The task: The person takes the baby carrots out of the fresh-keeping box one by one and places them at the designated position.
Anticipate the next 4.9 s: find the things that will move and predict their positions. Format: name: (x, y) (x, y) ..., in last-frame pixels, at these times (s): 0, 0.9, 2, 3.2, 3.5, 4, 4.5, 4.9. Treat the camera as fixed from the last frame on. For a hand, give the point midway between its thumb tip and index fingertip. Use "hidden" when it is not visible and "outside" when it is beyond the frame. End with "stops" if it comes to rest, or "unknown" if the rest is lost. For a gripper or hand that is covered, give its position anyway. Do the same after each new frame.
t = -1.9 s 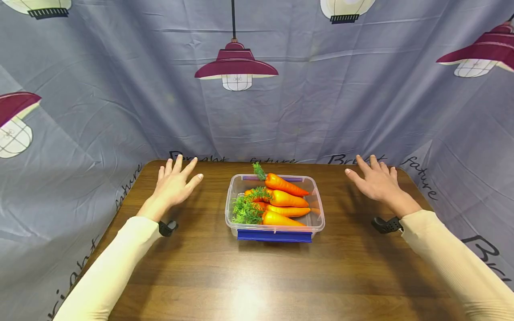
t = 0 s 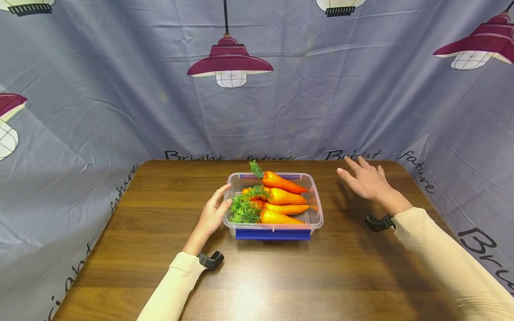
orange carrot with green top: (284, 197) (284, 197) (284, 197) (279, 196) (279, 195) (283, 188) (296, 175) (312, 168)
right hand: (348, 162) (310, 166) (281, 192) (284, 196) (284, 196) (286, 188) (304, 171) (323, 160)

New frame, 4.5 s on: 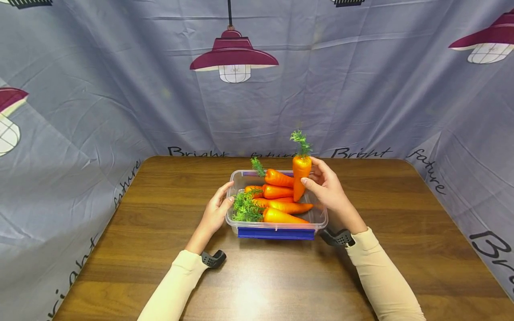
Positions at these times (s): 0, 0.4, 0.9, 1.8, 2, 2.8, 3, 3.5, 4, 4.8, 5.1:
orange carrot with green top: (300, 174) (318, 167) (334, 168) (343, 191) (341, 196) (337, 202) (337, 203) (338, 203) (340, 204) (342, 207) (344, 208)
right hand: (309, 169) (329, 158) (347, 156) (350, 178) (348, 182) (343, 189) (343, 189) (345, 189) (348, 189) (349, 189) (352, 188)

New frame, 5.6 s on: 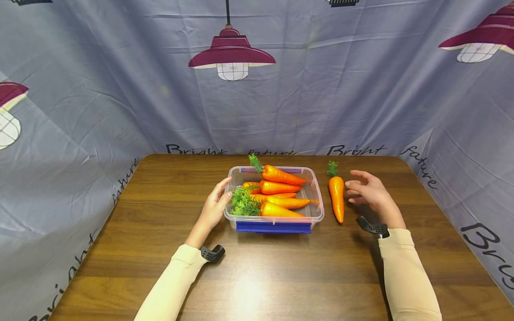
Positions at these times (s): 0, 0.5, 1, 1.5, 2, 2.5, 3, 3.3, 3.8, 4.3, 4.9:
orange carrot with green top: (280, 176) (280, 176) (280, 176) (277, 175) (278, 181) (279, 181) (287, 176) (305, 167) (349, 171) (358, 184) (354, 195)
right hand: (354, 178) (339, 168) (305, 167) (283, 173) (280, 180) (280, 182) (287, 172) (310, 154) (354, 157) (364, 172) (360, 183)

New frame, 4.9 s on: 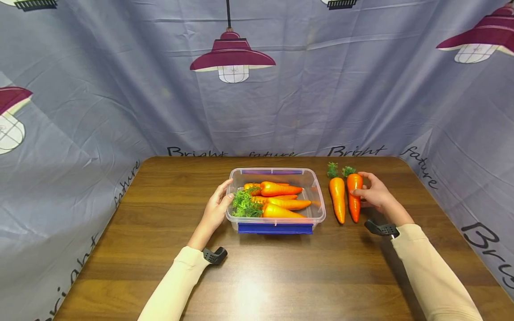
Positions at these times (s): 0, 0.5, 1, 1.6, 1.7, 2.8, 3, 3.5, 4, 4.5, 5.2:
right hand: (360, 183) (362, 185) (359, 185) (367, 177) (368, 174) (307, 171) (295, 181) (283, 196) (284, 201) stops

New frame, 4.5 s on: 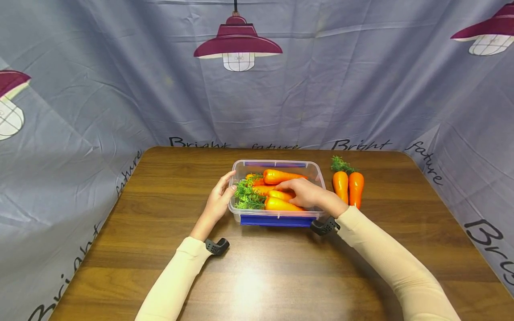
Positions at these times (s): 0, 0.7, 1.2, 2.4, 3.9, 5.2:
orange carrot with green top: (283, 195) (283, 195) (281, 184) (360, 169) (372, 191) (372, 193)
right hand: (285, 196) (285, 195) (285, 183) (364, 153) (380, 182) (380, 179)

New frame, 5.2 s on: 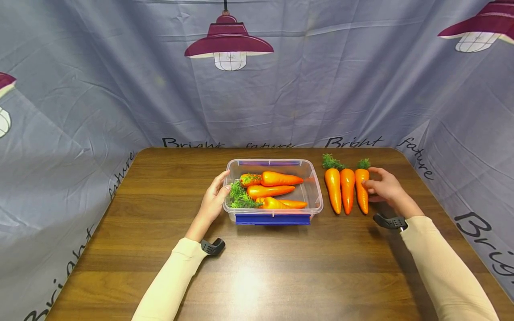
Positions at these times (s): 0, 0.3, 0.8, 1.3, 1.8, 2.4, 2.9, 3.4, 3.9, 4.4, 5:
orange carrot with green top: (275, 204) (275, 204) (275, 204) (275, 204) (275, 204) (269, 204) (268, 205) (275, 205) (277, 204) (277, 204) (283, 193)
right hand: (372, 176) (378, 169) (351, 157) (304, 170) (282, 199) (273, 201) (271, 206) (275, 205) (279, 199) (279, 204) (282, 185)

